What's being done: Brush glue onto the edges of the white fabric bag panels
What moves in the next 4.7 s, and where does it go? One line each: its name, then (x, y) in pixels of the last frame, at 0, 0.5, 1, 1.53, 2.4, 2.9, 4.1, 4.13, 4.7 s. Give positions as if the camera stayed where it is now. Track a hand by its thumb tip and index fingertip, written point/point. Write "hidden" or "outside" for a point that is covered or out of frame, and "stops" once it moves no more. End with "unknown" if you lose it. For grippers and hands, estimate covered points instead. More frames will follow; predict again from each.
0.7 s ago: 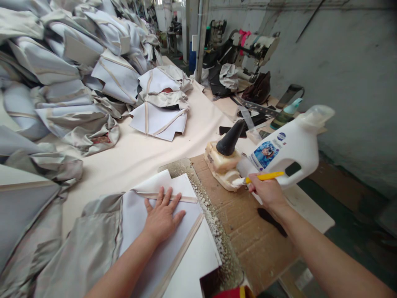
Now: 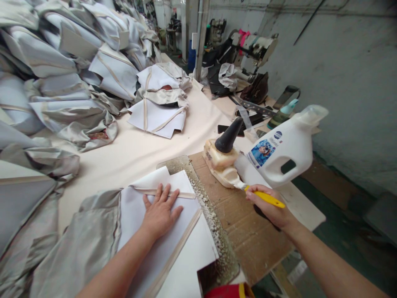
yellow-handled glue brush: (259, 195) (260, 194) (276, 185) (193, 166) (197, 179) (204, 193) (215, 209) (217, 210) (214, 219)
white bag panel with grey lining: hidden (138, 241) (139, 244) (141, 245) (145, 246) (148, 248) (143, 244) stops
right hand: (247, 192)/(246, 193) (250, 190)/(247, 187) (261, 175)/(267, 183) (183, 165)/(187, 171) (187, 180)/(192, 186) (192, 191)/(198, 195) (203, 211)/(210, 217) (203, 211)/(209, 218) (202, 217)/(210, 225)

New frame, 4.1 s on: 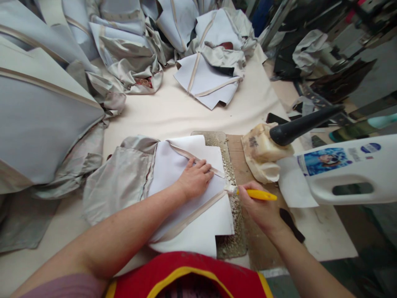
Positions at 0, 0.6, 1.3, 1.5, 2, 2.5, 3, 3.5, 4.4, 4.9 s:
yellow-handled glue brush: (252, 194) (246, 201) (253, 250) (268, 253) (267, 218) (246, 192) (233, 144) (251, 142) (298, 186) (245, 154)
white bag panel with grey lining: (163, 192) (164, 192) (162, 191) (161, 191) (161, 194) (162, 196) (162, 192) (170, 198) (176, 189) (169, 187)
left hand: (211, 180)/(214, 176) (211, 180)/(214, 176) (212, 180)/(214, 176) (216, 203)/(215, 177) unknown
right hand: (236, 189)/(239, 197) (233, 194)/(237, 203) (237, 236)/(241, 251) (250, 238)/(255, 255) (247, 208)/(248, 217) (236, 185)/(237, 192) (225, 142)/(226, 149) (242, 133)/(240, 140) (286, 173)/(279, 175) (234, 147)/(232, 154)

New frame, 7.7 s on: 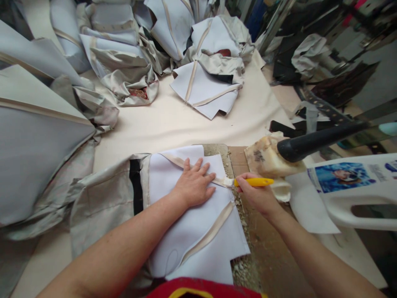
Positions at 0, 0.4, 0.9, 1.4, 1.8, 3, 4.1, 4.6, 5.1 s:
yellow-handled glue brush: (250, 182) (258, 206) (258, 197) (260, 213) (268, 253) (285, 283) hidden hidden (198, 139)
white bag panel with grey lining: (163, 215) (163, 213) (163, 212) (163, 211) (163, 210) (161, 209) (161, 169) (51, 113) (68, 98)
left hand: (216, 189)/(216, 176) (216, 190)/(217, 177) (217, 189)/(217, 177) (227, 223)/(226, 211) (223, 237)/(227, 226) (223, 236)/(228, 227) (158, 222)/(161, 197) (23, 117)/(32, 125) (127, 138)/(133, 142)
right hand: (239, 177)/(240, 184) (244, 200)/(245, 211) (246, 191)/(244, 197) (248, 204)/(245, 211) (253, 241)/(252, 255) (269, 267)/(266, 275) unknown

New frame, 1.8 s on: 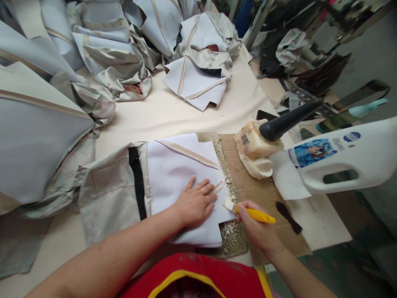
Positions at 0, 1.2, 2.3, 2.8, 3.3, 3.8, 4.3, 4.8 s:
yellow-handled glue brush: (251, 213) (263, 232) hidden hidden (190, 127) (194, 101) (189, 23) hidden
white bag panel with grey lining: (161, 190) (160, 189) (155, 145) (47, 105) (68, 87) stops
white bag panel with grey lining: (197, 79) (197, 79) (197, 79) (197, 79) (197, 79) (197, 79) (179, 62) (179, 169)
left hand: (214, 206)/(218, 198) (214, 206)/(219, 199) (156, 178)/(158, 162) (28, 109)/(36, 118) (124, 129)/(130, 133) (136, 140)/(141, 137) (140, 138)/(143, 141) (114, 154)/(132, 153)
right hand: (238, 205)/(238, 217) (250, 222)/(249, 230) unknown

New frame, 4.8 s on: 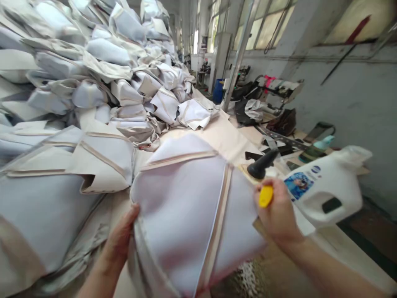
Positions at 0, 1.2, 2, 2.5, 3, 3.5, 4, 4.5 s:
yellow-handled glue brush: hidden (292, 202) (298, 211) (310, 223) (268, 208) (236, 196) (229, 187) (237, 203)
white bag panel with grey lining: (192, 215) (182, 245) (185, 244) (186, 249) (181, 254) (184, 252) (183, 251) (181, 256)
left hand: (143, 206)/(153, 204) (221, 233)/(219, 213) (210, 214)/(209, 202) (194, 197)/(186, 194) (212, 216)/(213, 203) (215, 217)/(215, 207) stops

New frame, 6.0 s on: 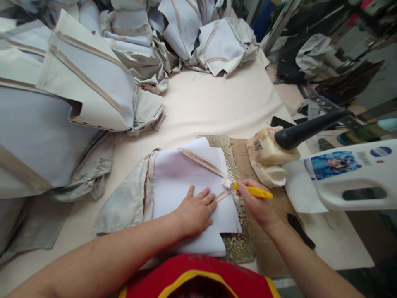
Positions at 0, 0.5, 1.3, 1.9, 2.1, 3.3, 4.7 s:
yellow-handled glue brush: (249, 190) (257, 220) (267, 256) (277, 242) (255, 222) (245, 165) (287, 185)
white bag panel with grey lining: (172, 199) (172, 197) (172, 194) (173, 193) (172, 195) (185, 189) (183, 198)
left hand: (214, 223)/(220, 205) (218, 226)/(223, 209) (218, 225)/(223, 210) (218, 225)/(223, 209) (217, 226)/(223, 209) (189, 143)/(182, 142) (189, 146)/(189, 140)
right hand: (240, 183)/(238, 190) (246, 212)/(245, 223) (253, 243)/(250, 251) (258, 234)/(254, 232) (248, 216)/(244, 213) (237, 160)/(234, 165) (276, 178)/(271, 181)

